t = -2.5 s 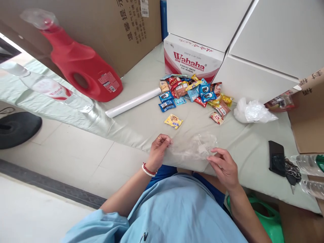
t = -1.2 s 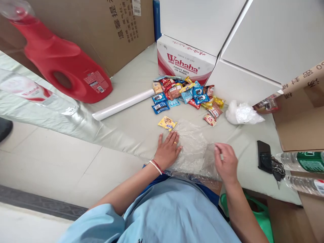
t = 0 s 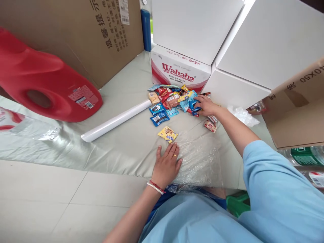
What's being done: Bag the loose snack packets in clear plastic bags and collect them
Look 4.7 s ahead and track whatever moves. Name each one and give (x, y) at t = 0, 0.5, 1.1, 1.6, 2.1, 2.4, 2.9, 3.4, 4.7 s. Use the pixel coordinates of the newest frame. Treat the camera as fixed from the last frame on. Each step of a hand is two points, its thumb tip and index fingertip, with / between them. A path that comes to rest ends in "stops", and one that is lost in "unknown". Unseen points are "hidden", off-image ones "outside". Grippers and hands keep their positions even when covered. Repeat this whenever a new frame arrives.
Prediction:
clear plastic sheet: (198, 162) (198, 162) (198, 162) (198, 162) (201, 165) (198, 165) (198, 163) (197, 160) (202, 155)
blue snack packets: (194, 106) (197, 157) (200, 167) (200, 169) (214, 148) (194, 158) (198, 160) (200, 160) (202, 155)
left hand: (182, 159)/(180, 147) (182, 159)/(181, 147) (182, 159)/(181, 147) (182, 159)/(181, 147) (185, 162)/(179, 148) (185, 162)/(179, 148) (169, 171)/(182, 161) (171, 169)/(172, 168) (197, 164)/(195, 163)
right hand: (199, 112)/(195, 108) (202, 157)/(196, 157) (201, 162)/(195, 153) (205, 169)/(196, 159) (211, 153)/(209, 138) (193, 164)/(190, 148) (200, 170)/(199, 152) (221, 176)/(216, 175) (200, 161)/(193, 155)

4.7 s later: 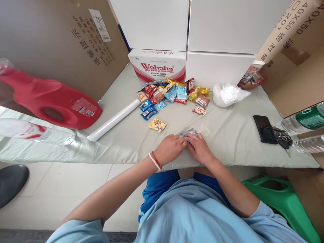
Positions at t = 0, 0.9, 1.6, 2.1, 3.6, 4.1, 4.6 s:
clear plastic sheet: (189, 137) (187, 139) (200, 139) (185, 140) (268, 75) (252, 74) (254, 77)
blue snack packets: (188, 136) (187, 139) (199, 139) (185, 140) (268, 75) (252, 74) (254, 77)
left hand: (184, 145)/(184, 145) (170, 151)/(168, 154) (193, 145)/(197, 141) (184, 146)/(186, 141) (164, 148)/(167, 145) unknown
right hand: (187, 143)/(181, 139) (186, 147)/(180, 147) (207, 134)/(210, 132) (191, 136)/(188, 138) (271, 77)/(273, 76) (264, 73)/(260, 74) unknown

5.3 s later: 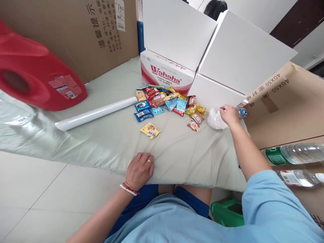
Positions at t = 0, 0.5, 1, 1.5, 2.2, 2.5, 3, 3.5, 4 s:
clear plastic sheet: hidden (205, 120) (175, 157) (180, 163) (173, 165) (177, 171) (170, 162) (174, 163) (176, 160)
left hand: (150, 160)/(154, 160) (151, 160)/(155, 158) (165, 157)/(164, 160) (172, 160)/(167, 162) (151, 155)/(148, 161) (169, 169)/(166, 159) (142, 153)/(139, 155) (188, 185)/(188, 174) (177, 164)/(179, 167)
right hand: (221, 113)/(219, 110) (204, 119)/(205, 121) (188, 158)/(189, 158) (193, 158)/(193, 159) (194, 165)/(192, 162) (191, 165)/(189, 162) (200, 159)/(199, 157) (195, 154)/(197, 157) (200, 156)/(201, 150)

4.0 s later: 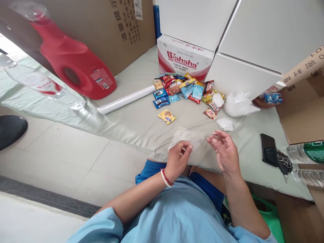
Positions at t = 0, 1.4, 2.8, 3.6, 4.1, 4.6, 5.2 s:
clear plastic sheet: (190, 142) (190, 130) (186, 135) (182, 141) stops
white plastic bowl: hidden (135, 72) (135, 72) (135, 72) (137, 71) (164, 64) (209, 94)
pink wafer packet: hidden (141, 67) (141, 67) (141, 67) (142, 66) (157, 46) (178, 96)
golden yellow snack packet: hidden (128, 70) (128, 70) (128, 70) (129, 68) (145, 80) (178, 105)
left hand: (191, 146)/(192, 150) (185, 144)/(188, 141) (170, 146)/(173, 132) (148, 132)/(151, 121) (140, 81)/(142, 81) (148, 66)/(147, 68) (188, 98)/(197, 96)
right hand: (215, 140)/(216, 136) (208, 126)/(211, 129) (204, 153)/(200, 153) (215, 140)/(217, 132) (218, 150)/(218, 148) (217, 147)/(216, 146) (228, 150)/(228, 142)

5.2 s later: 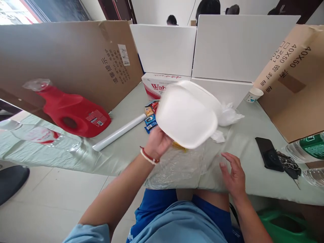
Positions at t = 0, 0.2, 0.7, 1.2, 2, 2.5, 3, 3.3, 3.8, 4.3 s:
white plastic bowl: (188, 113) (218, 154) (259, 111) (251, 107) stops
green-edged wafer packet: hidden (192, 121) (192, 121) (192, 121) (166, 149) (184, 117) (172, 160) (173, 160) (172, 169) (187, 163)
light blue biscuit packet: hidden hidden hidden hidden (176, 153) (191, 123) (179, 170) (182, 170) hidden hidden
pink wafer packet: (165, 118) (171, 125) stops
golden yellow snack packet: (161, 129) (173, 137) stops
left hand: (170, 121)/(177, 118) (192, 148)/(198, 148) (164, 162)/(166, 153) (164, 169)/(166, 157) (161, 172)/(162, 160) (161, 172)/(161, 159) (160, 172)/(162, 159) (161, 172)/(162, 159) (163, 174)/(161, 159) (164, 176)/(162, 159)
right hand: (221, 163)/(220, 154) (241, 176)/(234, 153) (251, 116)/(253, 119) (195, 124)/(195, 119) (174, 150)/(178, 147) (189, 128)/(192, 124) (179, 169)/(176, 157) (179, 166)/(173, 153) (181, 173)/(171, 162) (192, 169)/(184, 157)

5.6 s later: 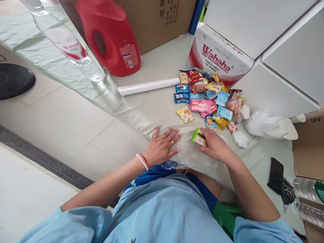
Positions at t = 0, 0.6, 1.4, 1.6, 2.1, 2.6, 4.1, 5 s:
clear plastic sheet: (192, 150) (200, 148) (213, 146) (213, 147) (211, 148) (211, 147) (198, 141) (299, 149)
green-edged wafer packet: (200, 138) (198, 143) (200, 143) (200, 144) (192, 141) (191, 141) (191, 141) (289, 150)
left hand: (179, 150)/(183, 135) (167, 150)/(174, 151) (193, 141)/(196, 139) (193, 140)/(196, 138) (186, 133)/(193, 125) (180, 131)/(179, 131) (183, 150)/(194, 135) (176, 141)/(184, 139)
right hand: (202, 144)/(198, 131) (211, 164)/(207, 162) (201, 129)/(201, 126) (203, 133)/(201, 133) (194, 147)/(190, 148) (194, 155)/(187, 144) (187, 148)/(192, 139) (307, 150)/(296, 148)

